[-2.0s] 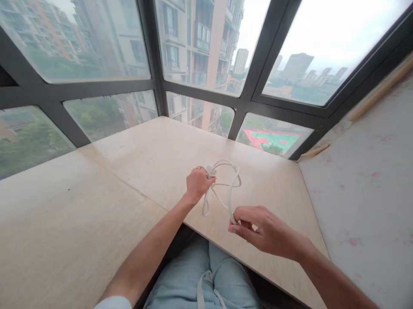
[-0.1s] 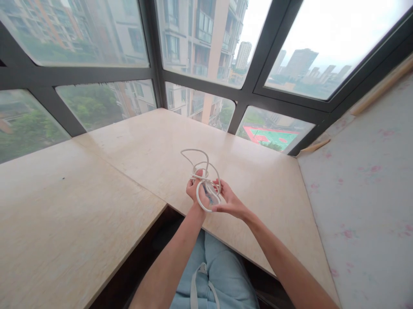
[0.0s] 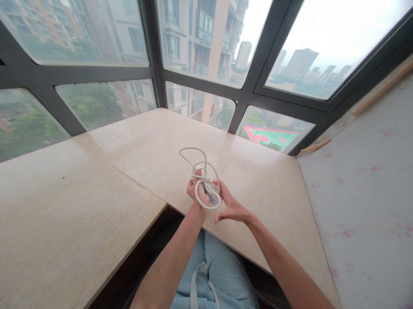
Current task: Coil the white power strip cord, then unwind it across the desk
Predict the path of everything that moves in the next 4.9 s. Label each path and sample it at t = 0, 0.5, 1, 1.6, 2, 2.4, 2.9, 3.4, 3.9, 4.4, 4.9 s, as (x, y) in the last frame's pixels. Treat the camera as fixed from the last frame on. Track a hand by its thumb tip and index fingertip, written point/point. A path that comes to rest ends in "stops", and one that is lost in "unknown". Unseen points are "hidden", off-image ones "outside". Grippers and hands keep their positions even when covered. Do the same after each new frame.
white power strip with cord: (208, 190) (213, 184) (208, 178) (197, 175) (192, 172) (186, 169) stops
right hand: (213, 222)/(215, 180) (218, 189)/(221, 179) (218, 179)/(223, 177) (209, 179)/(212, 177) (205, 175)/(203, 176) (197, 173)/(196, 171) (238, 189)/(237, 184) (290, 213)/(284, 212) (287, 213)/(281, 215) stops

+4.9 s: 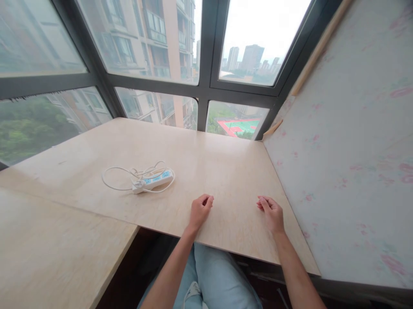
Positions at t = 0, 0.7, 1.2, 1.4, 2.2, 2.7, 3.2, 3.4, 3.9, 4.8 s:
white power strip with cord: (154, 181) (154, 181) (154, 181) (154, 181) (154, 181) (154, 177) (197, 171) (208, 178) (216, 182) (227, 175)
left hand: (212, 197)/(212, 205) (213, 198)/(213, 205) (212, 199)/(212, 206) (209, 201)/(208, 207) (157, 192)/(157, 170) (160, 183)/(160, 174) (192, 162)/(198, 168) (203, 172)/(209, 176) (213, 178)/(218, 182) (220, 180)/(220, 178)
right hand: (260, 198)/(258, 199) (260, 198)/(257, 198) (260, 198)/(257, 198) (260, 198)/(258, 198) (259, 199)/(257, 199) (260, 199)/(257, 198) (260, 198)/(256, 198) (260, 198)/(256, 198) (251, 193)/(247, 191) (243, 180)/(237, 178)

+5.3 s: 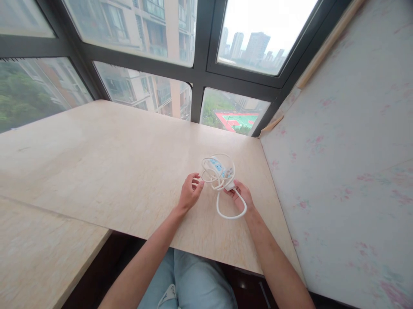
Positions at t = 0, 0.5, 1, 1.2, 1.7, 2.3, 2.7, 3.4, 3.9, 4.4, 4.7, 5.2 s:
white power strip with cord: (220, 173) (215, 176) (215, 181) (217, 182) stops
left hand: (203, 182)/(200, 176) (202, 179)/(197, 175) (201, 181)/(197, 175) (200, 182)/(197, 176) (194, 183)/(194, 181) (202, 189)/(202, 191) (202, 189)/(202, 191) (201, 190)/(202, 191) (201, 188)/(201, 188) (210, 192)/(211, 193) (211, 191)/(210, 192) (215, 190)/(215, 192)
right hand: (233, 181)/(230, 181) (225, 185)/(221, 184) (222, 195)/(222, 199) (230, 192)/(227, 192) (222, 189)/(220, 181) (224, 193)/(217, 186) (227, 188)/(218, 185) (222, 193)/(212, 177) (224, 190)/(214, 171) (223, 189)/(217, 168) (226, 185)/(222, 170) (224, 187)/(220, 181)

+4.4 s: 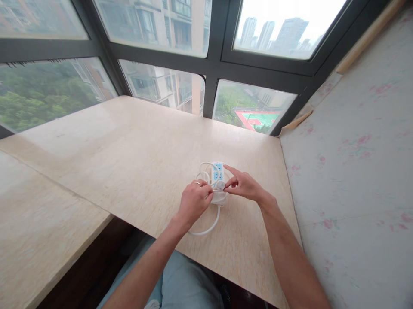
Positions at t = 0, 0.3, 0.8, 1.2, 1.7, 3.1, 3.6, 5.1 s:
left hand: (211, 192)/(212, 193) (212, 191)/(210, 192) (216, 191)/(215, 193) (216, 189)/(218, 191) (218, 183)/(221, 185) (194, 199)/(195, 195) (201, 194)/(201, 192) (193, 190)/(195, 189)
right hand: (225, 190)/(221, 166) (228, 186)/(226, 169) (225, 188)/(222, 181) (224, 185)/(220, 186) (224, 182)/(219, 184) (220, 194)/(216, 192) (216, 201)/(211, 198) (209, 195)/(205, 195)

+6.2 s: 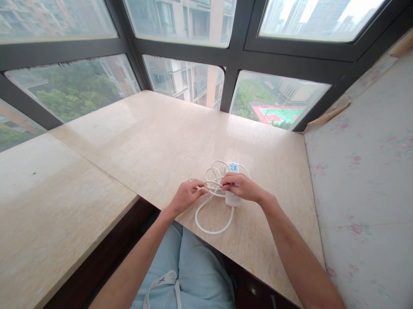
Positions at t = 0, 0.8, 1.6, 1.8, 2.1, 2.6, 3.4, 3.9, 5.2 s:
left hand: (208, 190)/(207, 186) (206, 183)/(211, 184) (215, 179)/(215, 179) (221, 183)/(222, 183) (214, 185)/(208, 181) (210, 183)/(202, 177) (219, 181)/(217, 176) (211, 195)/(211, 187) (219, 189)/(215, 184)
right hand: (224, 187)/(223, 191) (228, 188)/(225, 194) (224, 187)/(219, 177) (224, 187)/(220, 182) (224, 185)/(221, 187) (235, 173)/(234, 173) (244, 187)/(244, 186) (239, 197)/(238, 193) (241, 200)/(241, 195)

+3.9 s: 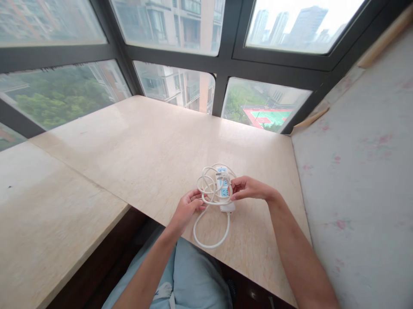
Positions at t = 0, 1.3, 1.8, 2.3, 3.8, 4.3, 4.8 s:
white power strip with cord: (224, 188) (226, 186) (222, 186) (219, 190) (215, 206) (220, 194) (221, 190)
left hand: (205, 200)/(204, 192) (212, 193)/(209, 188) (205, 191)/(205, 184) (189, 196)/(195, 187) (156, 244)/(155, 230) (49, 147)/(29, 141) (106, 128)/(100, 121)
right hand: (232, 200)/(231, 197) (234, 203)/(234, 198) (217, 220)/(227, 195) (219, 212)/(223, 193) (246, 305)/(234, 280) (232, 209)/(239, 199) unknown

